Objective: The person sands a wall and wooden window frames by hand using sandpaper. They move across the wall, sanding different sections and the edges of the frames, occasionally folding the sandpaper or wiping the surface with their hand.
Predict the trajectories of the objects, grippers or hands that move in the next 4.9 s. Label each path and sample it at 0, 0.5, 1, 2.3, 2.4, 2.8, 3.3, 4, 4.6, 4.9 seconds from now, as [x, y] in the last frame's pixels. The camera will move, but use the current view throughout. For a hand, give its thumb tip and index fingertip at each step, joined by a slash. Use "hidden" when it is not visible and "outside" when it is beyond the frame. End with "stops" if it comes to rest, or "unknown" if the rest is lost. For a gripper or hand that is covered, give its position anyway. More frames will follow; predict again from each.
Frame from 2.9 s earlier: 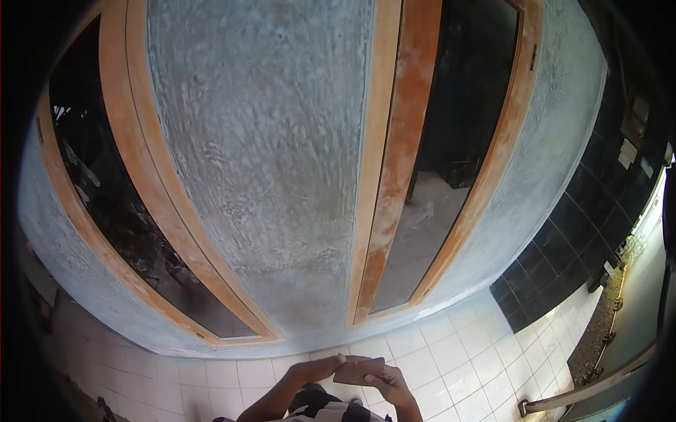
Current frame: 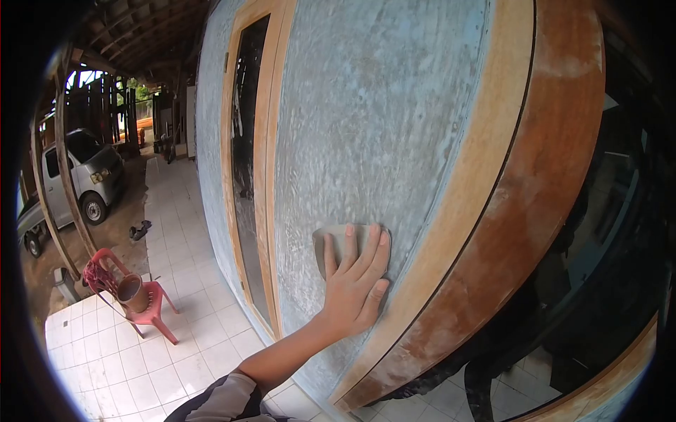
folded sandpaper sheet: hidden hidden hidden [322, 329] [328, 342] [331, 339] [411, 302] [441, 76] [456, 69] [449, 47]

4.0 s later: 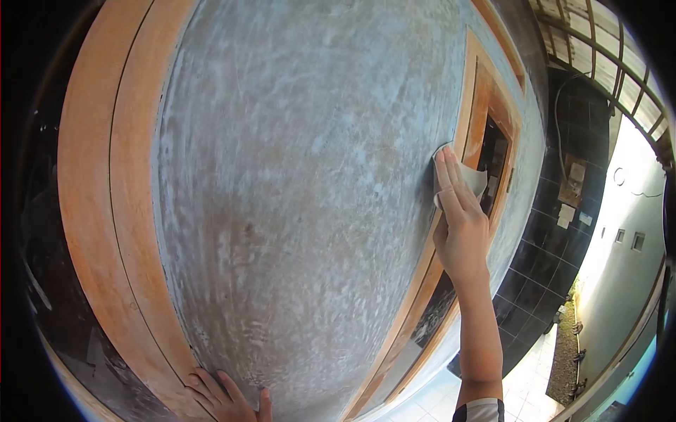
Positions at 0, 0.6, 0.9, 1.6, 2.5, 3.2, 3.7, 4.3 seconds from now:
folded sandpaper sheet: [459, 179] [459, 171] [461, 157] [455, 175] [453, 155] [458, 141] [455, 134] [457, 135]
left hand: [267, 393]/[218, 367] [255, 391]/[208, 367] [254, 346]/[195, 287] outside [303, 8]/outside [293, 6]/outside [300, 6]/outside [296, 8]/outside
right hand: [454, 197]/[441, 148] [458, 186]/[451, 140] [457, 172]/[457, 131] [447, 183]/[456, 142] [445, 168]/[459, 131] [449, 150]/[465, 117] [447, 143]/[463, 109] [447, 143]/[466, 110]

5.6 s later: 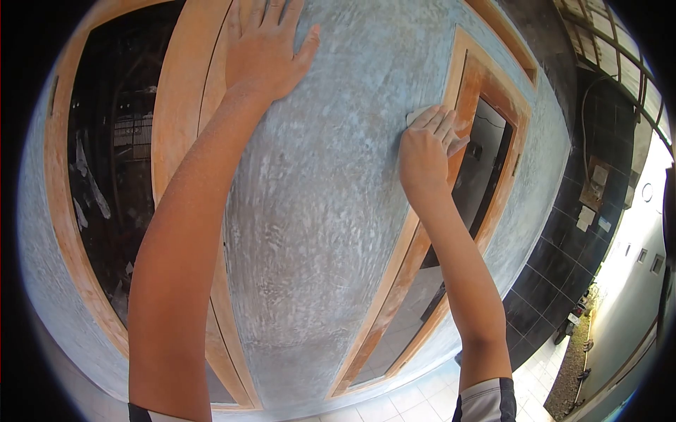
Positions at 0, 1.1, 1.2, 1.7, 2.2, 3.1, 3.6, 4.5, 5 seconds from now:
folded sandpaper sheet: [433, 124] [425, 130] [441, 115] [438, 105] [439, 84] [456, 56] [451, 46] [453, 63] [437, 98]
right hand: [427, 136]/[441, 109] [423, 137]/[435, 109] [428, 130]/[440, 102] [432, 113]/[442, 84] [436, 90]/[448, 67] [442, 57]/[458, 37] [442, 52]/[454, 34] [441, 71]/[453, 49] [430, 101]/[445, 76]

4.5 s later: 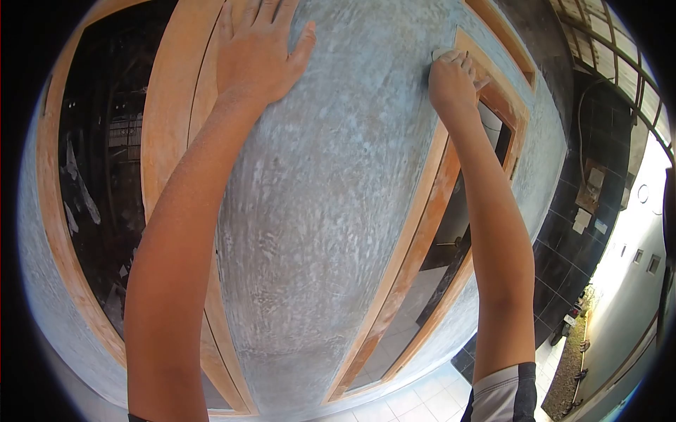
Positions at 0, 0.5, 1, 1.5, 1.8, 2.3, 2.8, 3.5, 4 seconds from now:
folded sandpaper sheet: [454, 65] [437, 101] [454, 78] [436, 113] [393, 207] [404, 175] [385, 102] [410, 104] [401, 102]
right hand: [441, 73]/[454, 51] [430, 104]/[446, 78] [444, 88]/[455, 65] [434, 123]/[442, 96] [418, 223]/[411, 213] [426, 203]/[416, 181] [534, 150]/[540, 148] [515, 148]/[527, 150] [513, 153]/[525, 155]

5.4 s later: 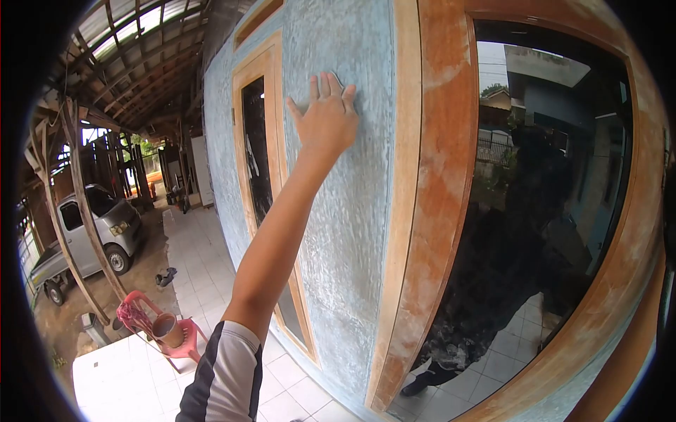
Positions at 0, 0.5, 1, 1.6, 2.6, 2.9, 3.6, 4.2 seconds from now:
folded sandpaper sheet: hidden hidden [333, 59] [351, 14] [355, 11] [353, 9] [353, 6] [350, 19]

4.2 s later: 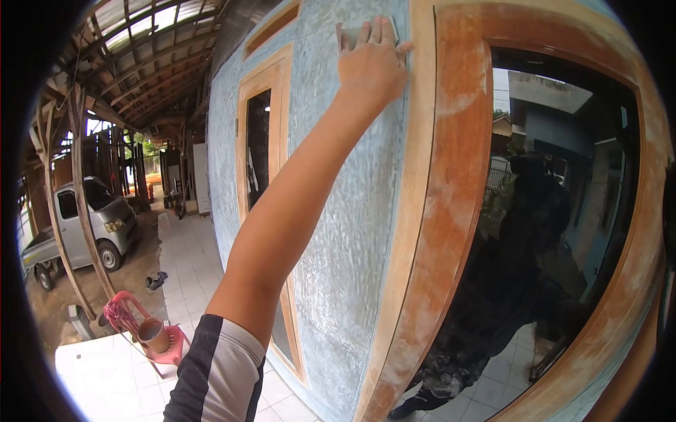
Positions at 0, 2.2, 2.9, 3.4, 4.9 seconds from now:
folded sandpaper sheet: [365, 37] [338, 157] [265, 134] [308, 68] [304, 45]
left hand: [403, 40]/[382, 16] [339, 185]/[352, 167] [255, 174]/[249, 153] [289, 265]/[282, 233] [292, 290]/[299, 270]

